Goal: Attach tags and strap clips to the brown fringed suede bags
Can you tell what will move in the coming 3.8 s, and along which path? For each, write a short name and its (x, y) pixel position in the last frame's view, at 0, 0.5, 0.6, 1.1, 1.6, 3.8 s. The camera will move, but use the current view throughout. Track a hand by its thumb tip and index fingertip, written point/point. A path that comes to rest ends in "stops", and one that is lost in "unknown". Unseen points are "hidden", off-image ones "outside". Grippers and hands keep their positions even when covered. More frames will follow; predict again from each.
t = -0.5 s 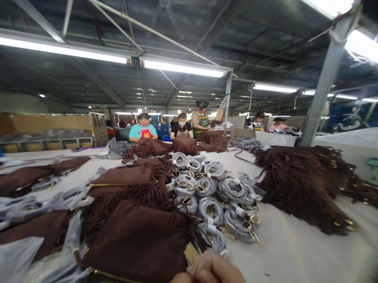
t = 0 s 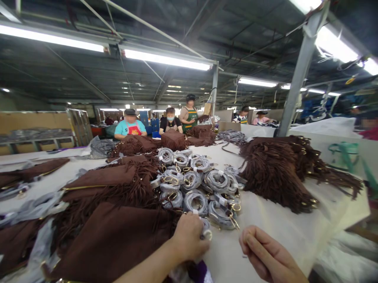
brown fringed suede bag: (115, 241) (115, 241) (115, 241) (115, 241) (115, 241) (136, 239)
coiled strap in plastic wrap with gold clips: (203, 230) (162, 239) (159, 257) (155, 279) (149, 269) hidden
left hand: (207, 242)/(206, 239) (151, 257)/(166, 243) outside/(157, 272) outside (121, 251)/(124, 265) (111, 236)/(111, 241)
right hand: (246, 234)/(245, 252) (190, 252)/(193, 269) (174, 264)/(180, 282) (125, 250)/(129, 265) (122, 249)/(128, 266) outside

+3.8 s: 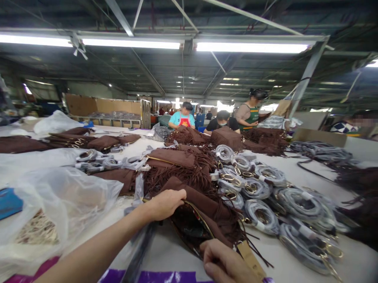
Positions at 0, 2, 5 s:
brown fringed suede bag: (201, 214) (192, 210) (194, 215)
left hand: (182, 201)/(182, 205) (203, 216)/(211, 212) (214, 231)/(223, 222)
right hand: (205, 264)/(208, 269) (228, 247)/(226, 258) (231, 244)/(229, 251)

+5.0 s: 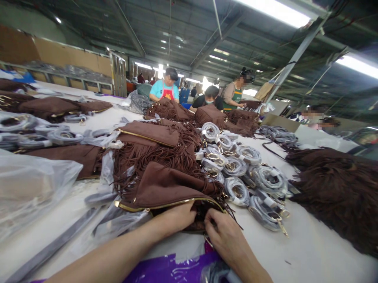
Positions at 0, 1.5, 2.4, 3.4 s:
brown fringed suede bag: (174, 194) (165, 188) (165, 188) (170, 192)
left hand: (194, 211)/(203, 200) (207, 226)/(208, 226) (208, 218)/(204, 217) (201, 223)/(203, 229)
right hand: (209, 219)/(206, 226) (214, 199)/(206, 201) (217, 219)/(209, 224) (214, 221)/(207, 226)

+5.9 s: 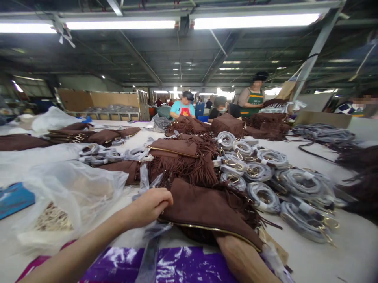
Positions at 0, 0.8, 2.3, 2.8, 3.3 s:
brown fringed suede bag: (210, 212) (207, 211) (137, 97) (124, 126) (124, 126)
brown fringed suede bag: (174, 150) (174, 150) (174, 150) (179, 146) (221, 174)
left hand: (167, 206)/(174, 211) (168, 205)/(166, 208) (144, 121)/(147, 121) (178, 148)/(177, 150) (223, 191)/(219, 189)
right hand: (224, 237)/(204, 226) (160, 223)/(161, 227) unknown

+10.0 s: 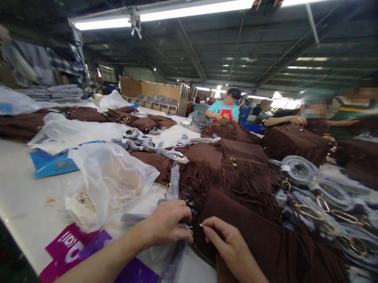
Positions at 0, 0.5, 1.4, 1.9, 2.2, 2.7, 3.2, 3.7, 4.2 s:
left hand: (192, 235)/(187, 227) (180, 232)/(185, 232) (182, 234)/(188, 234) (179, 231)/(188, 229) (179, 232)/(189, 232) (186, 244)/(192, 247) (184, 247)/(191, 247) (187, 254)/(192, 250) (185, 251)/(194, 252)
right hand: (203, 226)/(202, 237) (202, 230)/(196, 238) (202, 233)/(197, 243) (196, 237)/(192, 246) (195, 240)/(186, 244) (200, 250)/(192, 253) (197, 245)/(198, 256) (198, 245)/(198, 257) (195, 246)/(196, 253)

